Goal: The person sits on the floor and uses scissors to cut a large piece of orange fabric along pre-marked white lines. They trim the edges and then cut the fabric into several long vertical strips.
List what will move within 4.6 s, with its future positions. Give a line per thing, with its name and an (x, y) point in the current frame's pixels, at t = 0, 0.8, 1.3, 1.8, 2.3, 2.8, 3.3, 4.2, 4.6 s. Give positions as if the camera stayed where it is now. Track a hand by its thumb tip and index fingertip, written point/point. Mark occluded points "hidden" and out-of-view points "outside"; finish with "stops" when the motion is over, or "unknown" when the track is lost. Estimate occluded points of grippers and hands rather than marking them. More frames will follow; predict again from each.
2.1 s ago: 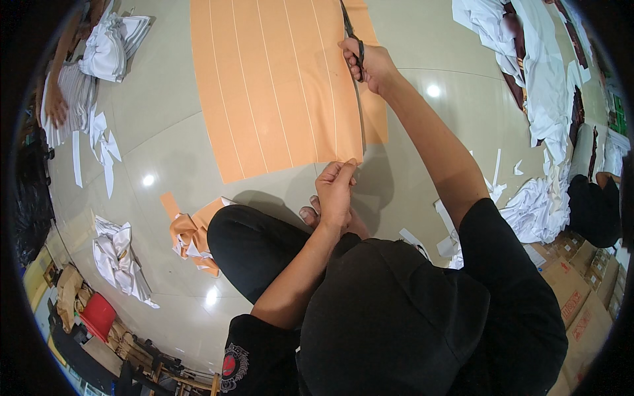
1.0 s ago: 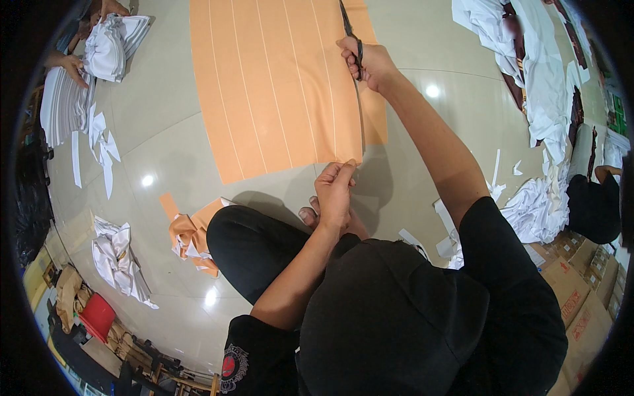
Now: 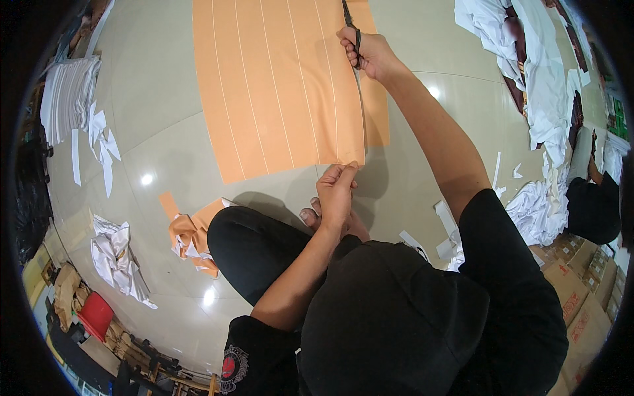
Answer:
black scissors: (352, 28) (351, 17) (351, 15) (350, 17) (351, 17) (350, 7) stops
right hand: (339, 34)/(347, 43) (339, 21)/(345, 33) (338, 20)/(345, 29) (337, 24)/(344, 31) (337, 22)/(344, 31) (334, 10)/(346, 19) (332, 6)/(342, 15) stops

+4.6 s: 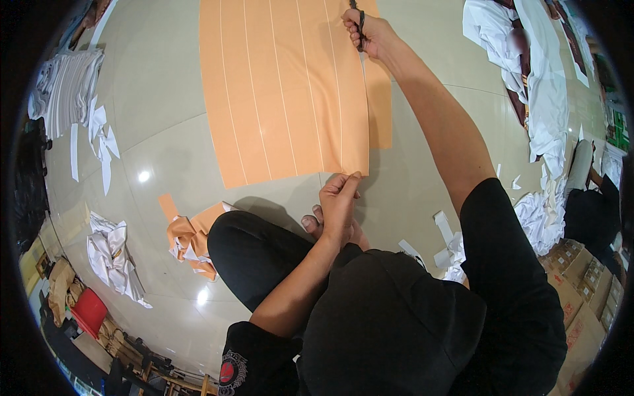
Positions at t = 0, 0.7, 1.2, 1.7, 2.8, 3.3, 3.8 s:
right hand: (341, 16)/(349, 23) (343, 9)/(351, 17) (341, 3)/(351, 11) stops

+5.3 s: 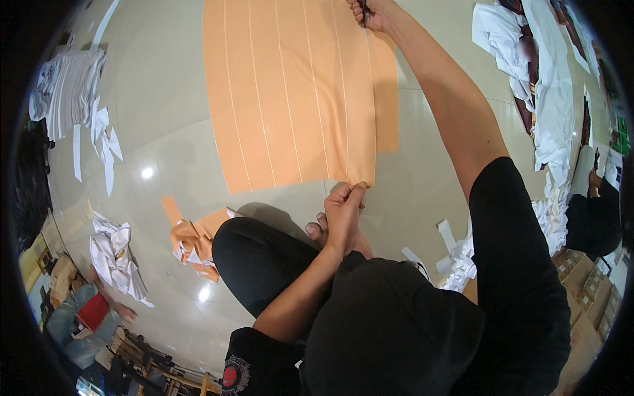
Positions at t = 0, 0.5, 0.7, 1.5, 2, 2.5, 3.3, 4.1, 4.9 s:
left hand: (362, 184)/(366, 188) (361, 183)/(364, 197) (362, 184)/(365, 195) (362, 184)/(365, 191) (362, 185)/(367, 193) (391, 192)/(397, 159) (388, 202)/(393, 170) unknown

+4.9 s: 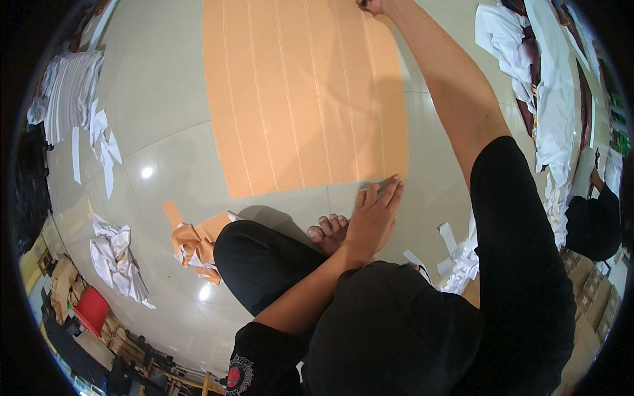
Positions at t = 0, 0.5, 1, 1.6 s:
black scissors: (364, 4) (389, 52) (392, 140) (429, 149)
orange fabric offcut strip: (393, 94) (405, 132) (399, 195) (177, 240)
left hand: (391, 217)/(400, 186) (396, 230)/(402, 218) (393, 186)/(389, 153) (188, 280)/(182, 274)
right hand: outside (395, 70)/(408, 68) (391, 174)/(393, 180) (420, 168)/(420, 172)

